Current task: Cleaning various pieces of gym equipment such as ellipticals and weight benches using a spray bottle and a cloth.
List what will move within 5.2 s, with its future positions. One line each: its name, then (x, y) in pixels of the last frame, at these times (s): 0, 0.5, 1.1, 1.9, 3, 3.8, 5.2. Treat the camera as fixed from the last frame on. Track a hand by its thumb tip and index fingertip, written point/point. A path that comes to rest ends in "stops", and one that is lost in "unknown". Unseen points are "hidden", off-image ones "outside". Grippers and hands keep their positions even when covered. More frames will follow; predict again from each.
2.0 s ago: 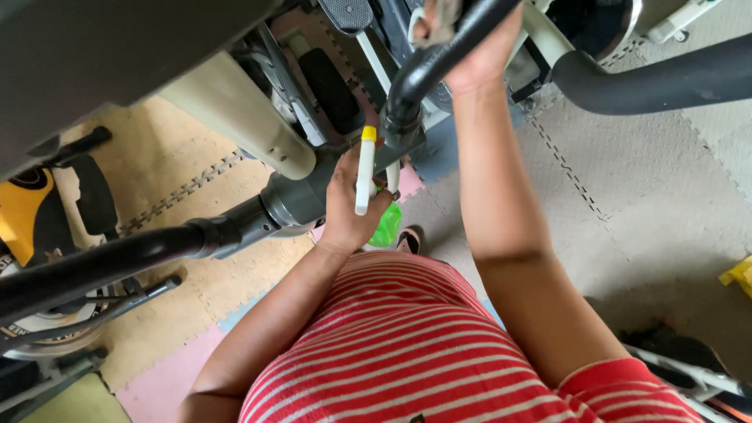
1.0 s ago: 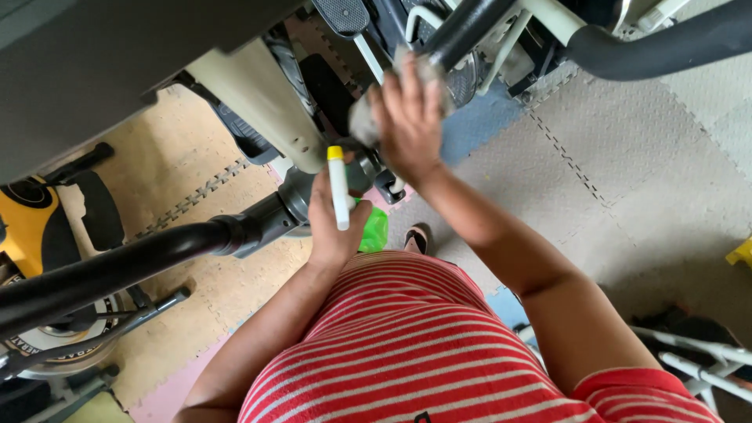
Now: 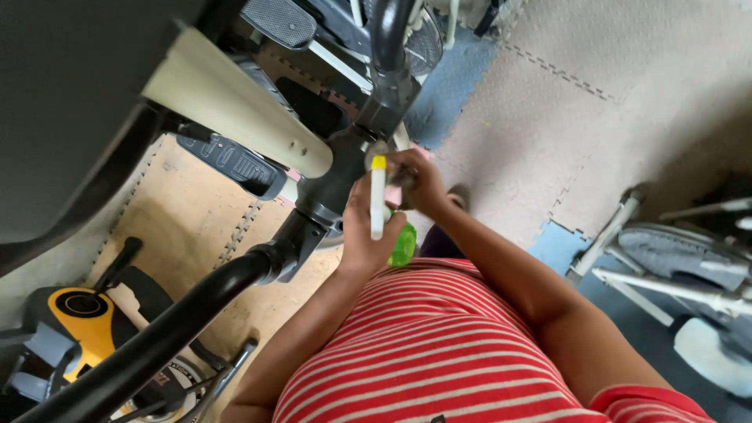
green spray bottle with white and yellow nozzle: (388, 217) (447, 154) (544, 63) (523, 95) (520, 72) (501, 75) (476, 29)
gray cleaning cloth: (394, 167) outside outside outside outside outside outside
left hand: (400, 213)/(388, 166) (457, 149)/(456, 94) (555, 57)/outside (535, 86)/(492, 39) (526, 57)/(496, 23) (501, 57)/(472, 35) (471, 16)/(437, 2)
right hand: (392, 181)/(396, 154) outside outside outside outside outside outside

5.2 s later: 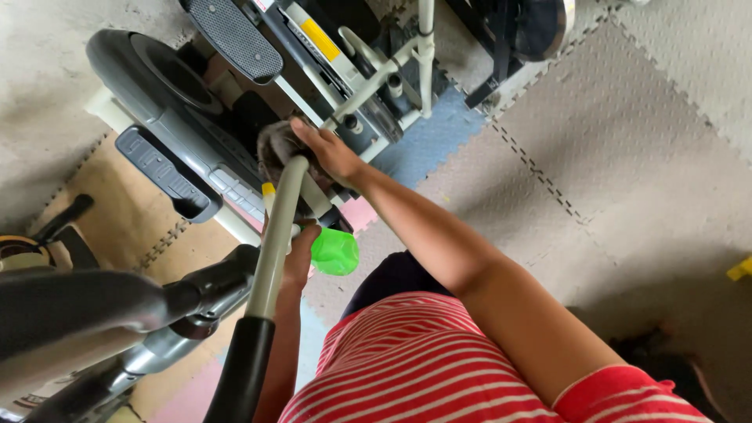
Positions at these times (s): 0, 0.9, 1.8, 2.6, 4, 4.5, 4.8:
green spray bottle with white and yellow nozzle: (320, 242) (255, 196) (340, 223) (329, 199) (436, 72) (450, 40) (442, 36)
gray cleaning cloth: (282, 147) (266, 208) (302, 127) (323, 135) outside outside outside
left hand: (318, 229)/(291, 200) (264, 223)/(284, 187) (340, 215)/(318, 211) (335, 191)/(292, 179) (445, 68)/(410, 30) (458, 35)/outside (451, 34)/outside
right hand: (294, 124)/(294, 153) (292, 246)/(263, 187) (301, 139)/(312, 136) (323, 150)/(319, 165) outside outside outside

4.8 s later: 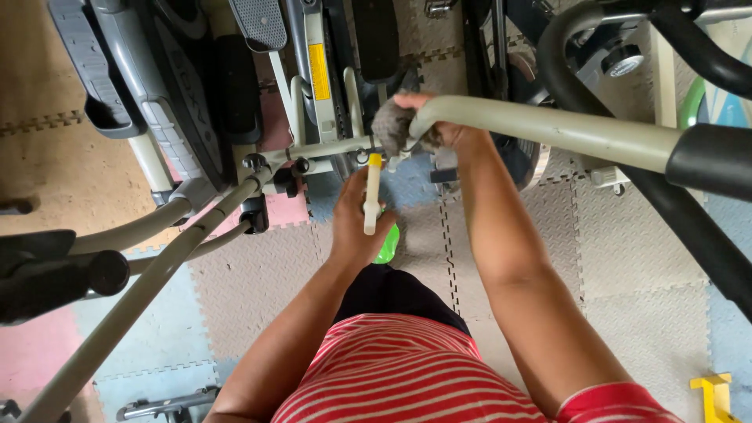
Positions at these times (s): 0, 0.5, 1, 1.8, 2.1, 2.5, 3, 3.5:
green spray bottle with white and yellow nozzle: (377, 211) (379, 164) (423, 82) (443, 117) (411, 114) (454, 158) (568, 227) (630, 260)
gray cleaning cloth: (399, 125) (413, 125) (501, 116) (516, 147) (485, 129) outside outside outside
left hand: (387, 212)/(378, 165) (390, 166)/(380, 118) (417, 107)/(454, 33) (435, 151)/(504, 81) (399, 141)/(459, 84) (446, 182)/(542, 114) (550, 240)/(699, 169) (648, 274)/outside
right hand: (401, 101)/(405, 118) (438, 131)/(428, 123) (569, 88)/(511, 112) (587, 196)/(587, 126) (563, 169)/(620, 113) (603, 184)/outside outside outside

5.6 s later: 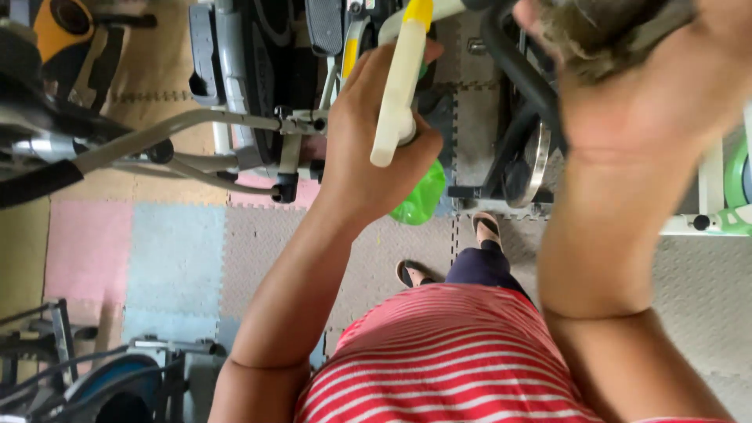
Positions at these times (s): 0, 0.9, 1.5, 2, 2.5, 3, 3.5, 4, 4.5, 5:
green spray bottle with white and yellow nozzle: (407, 129) (494, 52) (493, 90) (499, 72) (516, 79) (503, 111) (504, 173) (527, 201) (529, 215) (521, 222)
gray cleaning cloth: (611, 33) outside outside outside outside outside (553, 46) (558, 88) (564, 113) (603, 131)
left hand: (419, 127)/(429, 45) (514, 44)/outside (523, 56)/outside (521, 59)/outside (529, 66)/outside (521, 99)/(510, 31) (521, 179)/(526, 111) (548, 213)/(551, 153) (548, 226)/(554, 166) (547, 228)/(542, 169)

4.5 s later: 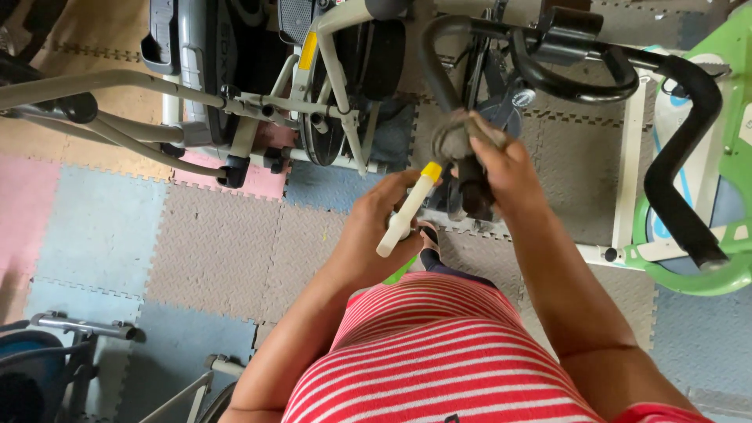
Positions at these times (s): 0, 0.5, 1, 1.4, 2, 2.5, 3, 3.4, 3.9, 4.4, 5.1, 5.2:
green spray bottle with white and yellow nozzle: (404, 223) (402, 229) (395, 216) (438, 175) (439, 140) (435, 138) (427, 153) (412, 157) (413, 140) (422, 139) (426, 196) (416, 244)
gray cleaning cloth: (466, 137) (495, 159) (428, 135) (402, 70) (443, 2) (465, 64) (477, 116) (431, 125) (443, 66) (453, 15) (474, 144) (471, 153)
left hand: (420, 236)/(430, 181) (423, 238)/(425, 183) (407, 225)/(422, 170) (452, 183)/(448, 131) (465, 137)/(449, 92) (457, 136)/(448, 89) (450, 153)/(446, 104) (435, 150)/(425, 105) (430, 140)/(421, 94) (435, 142)/(432, 90) (439, 188)/(434, 163) (446, 207)/(444, 190)
right hand: (478, 135)/(458, 132) (503, 152)/(459, 146) (447, 143)/(430, 135) (415, 71)/(415, 60) (438, 29)/(452, 5) (479, 71)/(459, 47) (471, 103)/(448, 121) (456, 146)/(445, 146) (402, 62)/(413, 54) (458, 41)/(468, 5) (487, 139)/(465, 139) (483, 154)/(466, 153)

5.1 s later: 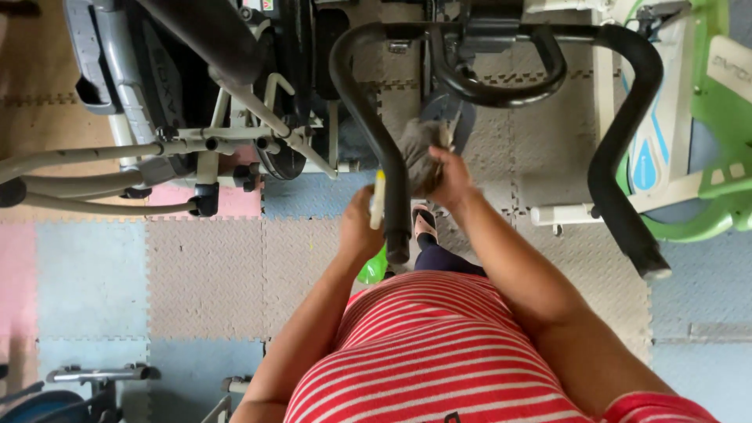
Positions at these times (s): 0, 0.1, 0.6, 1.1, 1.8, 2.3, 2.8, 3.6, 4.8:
green spray bottle with white and yellow nozzle: (376, 223) (377, 270) (437, 231) (468, 197) (469, 168) (512, 160) (522, 170) (582, 223) (538, 214)
gray cleaning cloth: (421, 153) (419, 162) (462, 155) (466, 76) (406, 78) (508, 105) (552, 68) (708, 178) (653, 209)
left hand: (387, 212)/(378, 187) (401, 225)/(397, 208) (454, 229)/(450, 187) (490, 195)/(477, 153) (484, 159)/(463, 127) (519, 163)/(518, 135) (527, 180)/(529, 139) (572, 227)/(600, 200) (544, 221)/(568, 182)
right hand: (431, 147)/(411, 148) (430, 162)/(415, 163) (468, 181)/(467, 141) (473, 93)/(466, 63) (422, 74)/(403, 69) (541, 120)/(518, 94) (560, 78)/(560, 57) (722, 186)/(702, 155) (649, 232)/(627, 213)

